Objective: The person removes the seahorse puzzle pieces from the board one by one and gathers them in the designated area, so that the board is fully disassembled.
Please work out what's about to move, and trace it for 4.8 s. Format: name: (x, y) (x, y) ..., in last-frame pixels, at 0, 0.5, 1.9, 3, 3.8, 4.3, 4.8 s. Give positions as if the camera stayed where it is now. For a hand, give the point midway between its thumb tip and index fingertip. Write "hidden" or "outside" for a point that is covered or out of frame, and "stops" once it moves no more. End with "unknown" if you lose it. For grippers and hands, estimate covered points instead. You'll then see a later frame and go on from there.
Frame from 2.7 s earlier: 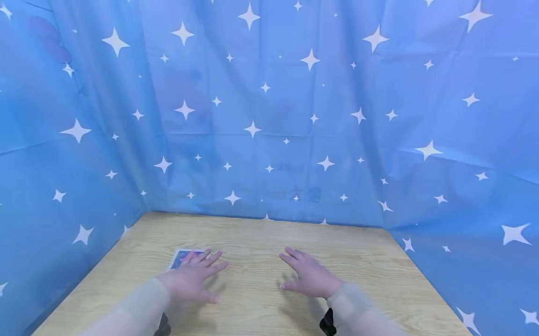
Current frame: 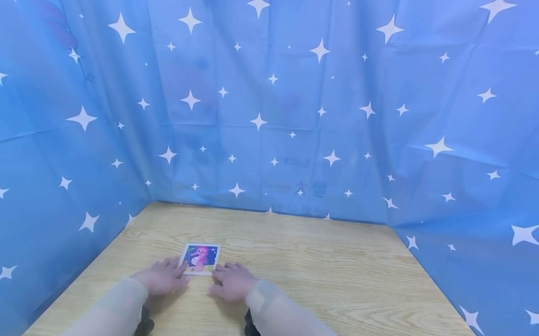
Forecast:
white seahorse puzzle board: (200, 259) (212, 261) (264, 272) (272, 275) stops
left hand: (195, 271) (207, 275) (261, 287) (269, 294) unknown
right hand: (216, 281) (231, 282) (287, 295) (295, 301) (293, 298) (273, 264) (267, 262)

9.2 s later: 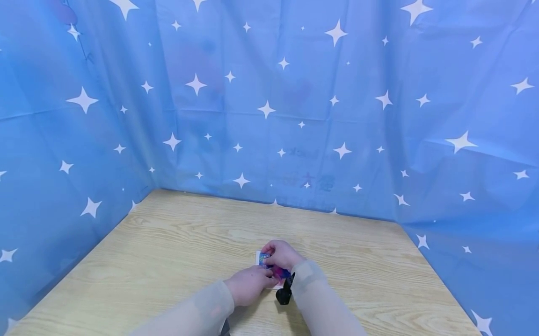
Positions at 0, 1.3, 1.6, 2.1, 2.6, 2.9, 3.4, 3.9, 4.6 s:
blue-green puzzle piece: (263, 259) (264, 257) (264, 257) (266, 254) (283, 247) (303, 249) (317, 254) stops
right hand: (269, 260) (269, 255) (270, 255) (274, 250) (290, 244) (312, 246) (325, 252) stops

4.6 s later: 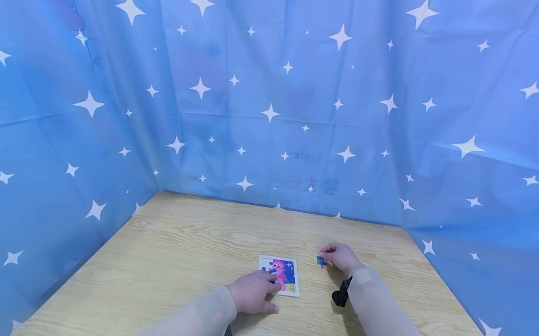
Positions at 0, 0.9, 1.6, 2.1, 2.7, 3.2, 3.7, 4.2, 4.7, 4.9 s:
right hand: (328, 255) (279, 262) (279, 268) (279, 266) (283, 264) (283, 264) (284, 262) (284, 263) (284, 259) (285, 257)

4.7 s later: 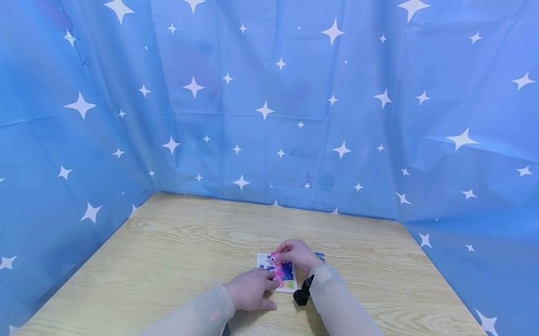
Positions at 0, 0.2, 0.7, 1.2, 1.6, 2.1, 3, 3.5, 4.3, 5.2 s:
pink seahorse head puzzle piece: (275, 258) (276, 257) (290, 252) (314, 253) (328, 256) (337, 260) (340, 261) stops
right hand: (282, 256) (282, 254) (299, 249) (322, 251) (337, 253) (346, 257) (348, 258) (341, 248) (289, 261) (289, 266)

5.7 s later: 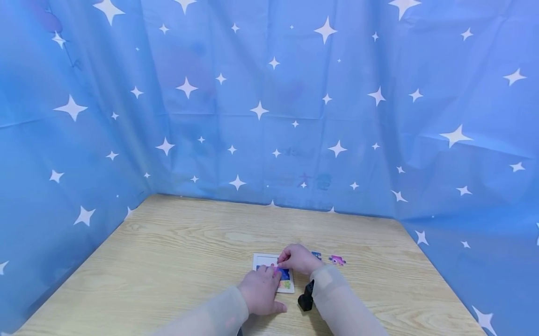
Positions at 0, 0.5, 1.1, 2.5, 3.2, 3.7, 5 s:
dark blue starry puzzle piece: hidden hidden hidden (282, 260) (281, 259) (289, 253) (353, 260)
right hand: (285, 266) (285, 266) (285, 266) (286, 262) (289, 259) (299, 252) (362, 259)

